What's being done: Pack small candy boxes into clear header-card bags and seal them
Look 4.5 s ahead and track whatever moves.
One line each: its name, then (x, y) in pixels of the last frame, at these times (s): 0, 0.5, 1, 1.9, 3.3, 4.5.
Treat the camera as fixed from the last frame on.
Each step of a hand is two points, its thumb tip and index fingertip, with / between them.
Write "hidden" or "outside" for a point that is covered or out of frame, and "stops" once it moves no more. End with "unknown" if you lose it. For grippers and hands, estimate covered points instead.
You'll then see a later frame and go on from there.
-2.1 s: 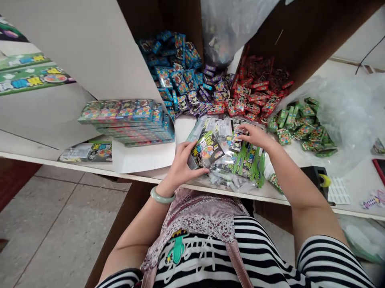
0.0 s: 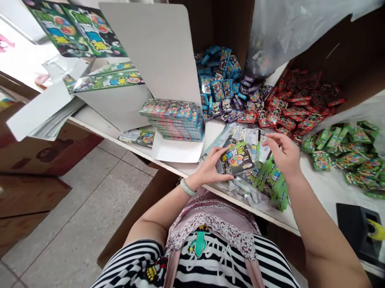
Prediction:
clear bag with black-green printed card: (236, 159) (222, 162) (216, 155) (239, 171) (243, 192) (241, 193)
blue candy box: hidden (217, 90) (249, 122) (270, 177) (250, 177) (249, 178)
left hand: (235, 181)/(231, 147) (216, 186)/(215, 152) (214, 177)/(213, 147) (232, 188)/(233, 156) (241, 187)/(243, 168) (247, 175)/(241, 176)
right hand: (262, 142)/(257, 138) (215, 94)/(219, 90) (247, 127)/(248, 125) (271, 185)/(267, 167) (260, 182)/(262, 176) (255, 177)/(257, 180)

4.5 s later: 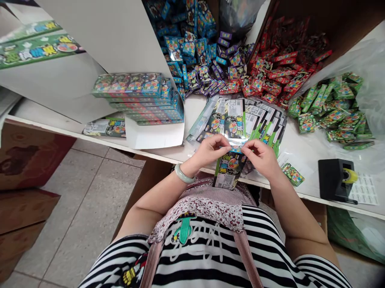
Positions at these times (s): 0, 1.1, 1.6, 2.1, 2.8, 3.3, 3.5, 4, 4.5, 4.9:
clear bag with black-green printed card: (229, 166) (232, 165) (236, 165) (228, 165) (226, 167) (129, 84) (133, 82) hidden hidden hidden
white sticker sheet: (288, 164) (288, 164) (288, 164) (288, 164) (288, 164) (288, 164) (288, 164) (288, 164) (293, 164) (298, 153)
left hand: (233, 148)/(227, 150) (228, 146)/(225, 144) (234, 149)/(230, 148) (231, 150)/(226, 147) (215, 165)/(220, 158) (134, 92)/(140, 76) (148, 99)/(143, 76) (281, 159)/(284, 156) (287, 152)/(294, 150) (299, 144)/(298, 135)
right hand: (241, 148)/(243, 152) (288, 150)/(288, 151) (277, 150)/(278, 153) (234, 143)/(237, 147) (234, 144)/(235, 142) (251, 147)/(249, 147) (274, 153)/(272, 152) (299, 171)/(306, 165) (295, 177)/(295, 173) (314, 167)/(314, 164)

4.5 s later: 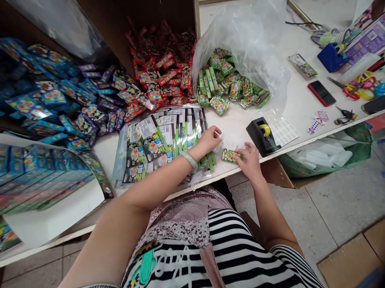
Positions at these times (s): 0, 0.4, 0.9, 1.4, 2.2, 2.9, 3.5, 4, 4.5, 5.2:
white sticker sheet: (230, 146) (221, 137) (216, 141) (211, 160) (206, 166) (206, 169) (204, 169) (203, 171) (203, 173) (206, 171)
left hand: (218, 140)/(220, 135) (211, 133)/(206, 125) (202, 140)/(201, 131) (196, 146)/(192, 146) (193, 147)/(189, 147) (195, 152)/(191, 151) (195, 155)/(195, 154) (195, 155)/(192, 154) stops
right hand: (235, 156)/(236, 152) (237, 142)/(240, 137) (228, 143)/(231, 134) (226, 148)/(227, 146) (223, 149)/(225, 153) (218, 156)/(222, 154) (215, 158)/(220, 158) (214, 156)/(219, 159) (210, 159)/(212, 156) (215, 156)/(218, 153)

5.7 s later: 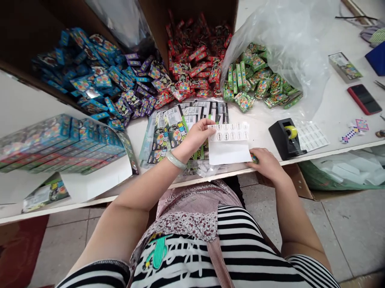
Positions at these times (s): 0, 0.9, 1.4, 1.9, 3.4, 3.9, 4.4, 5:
white sticker sheet: (229, 143) (250, 145) hidden hidden hidden (251, 149) stops
green candy box: (254, 158) (252, 150) (245, 146) hidden (254, 151) stops
clear bag with black-green printed card: hidden hidden hidden (169, 141) hidden (159, 187) (189, 200) (171, 220)
left hand: (215, 131)/(215, 126) (240, 137)/(248, 127) (157, 141)/(148, 134) (165, 157)/(155, 148) unknown
right hand: (248, 161)/(246, 152) (253, 155)/(253, 145) (231, 147)/(231, 145) (173, 129)/(166, 114) (176, 160)/(178, 132) (172, 197)/(179, 179) (197, 189)/(201, 161) (181, 196)/(181, 188)

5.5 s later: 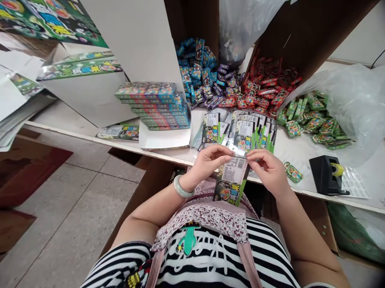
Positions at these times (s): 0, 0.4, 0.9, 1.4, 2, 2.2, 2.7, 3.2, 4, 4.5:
clear bag with black-green printed card: (232, 180) (230, 179) (224, 177) (234, 176) (241, 176) (242, 175) (239, 174) (242, 174) (231, 172) (234, 168)
left hand: (232, 157)/(230, 155) (234, 154)/(228, 155) (225, 156)/(226, 160) (231, 160)/(231, 158) (233, 155)/(231, 152) (235, 154)/(234, 151) (231, 153)/(231, 151) (236, 154)/(235, 153) (241, 156)/(235, 153) (228, 146)/(227, 144)
right hand: (247, 162)/(247, 160) (238, 156)/(241, 157) (241, 166)/(238, 163) (244, 162)/(243, 161) (312, 169)/(308, 165) (307, 167)/(304, 166) (309, 165)/(305, 166) (320, 168)/(316, 168) (239, 150)/(240, 153) (259, 140)/(258, 138)

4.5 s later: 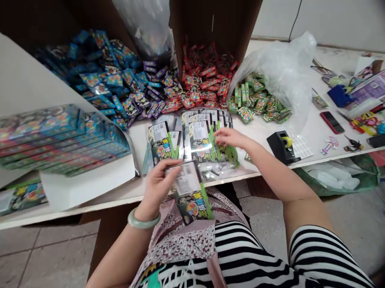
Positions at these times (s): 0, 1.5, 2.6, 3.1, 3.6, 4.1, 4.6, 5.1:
clear bag with black-green printed card: (191, 193) (173, 156) (173, 156) (192, 146) (189, 157) (188, 166) (185, 166) (186, 171)
green candy box: hidden (202, 171) (202, 164) (217, 136) (217, 147) (212, 162) (211, 166) (212, 167)
left hand: (180, 166)/(179, 163) (191, 169)/(196, 164) (209, 171)/(203, 165) (187, 162)/(186, 133) (185, 171)/(181, 141) (186, 179)/(183, 149) (184, 180)/(179, 149) (184, 185)/(184, 154)
right hand: (217, 140)/(215, 137) (205, 184)/(189, 158) (203, 176)/(207, 151) (216, 147)/(216, 123) (218, 156)/(211, 134) (219, 171)/(205, 155) (219, 176)/(203, 162) (219, 176)/(203, 161)

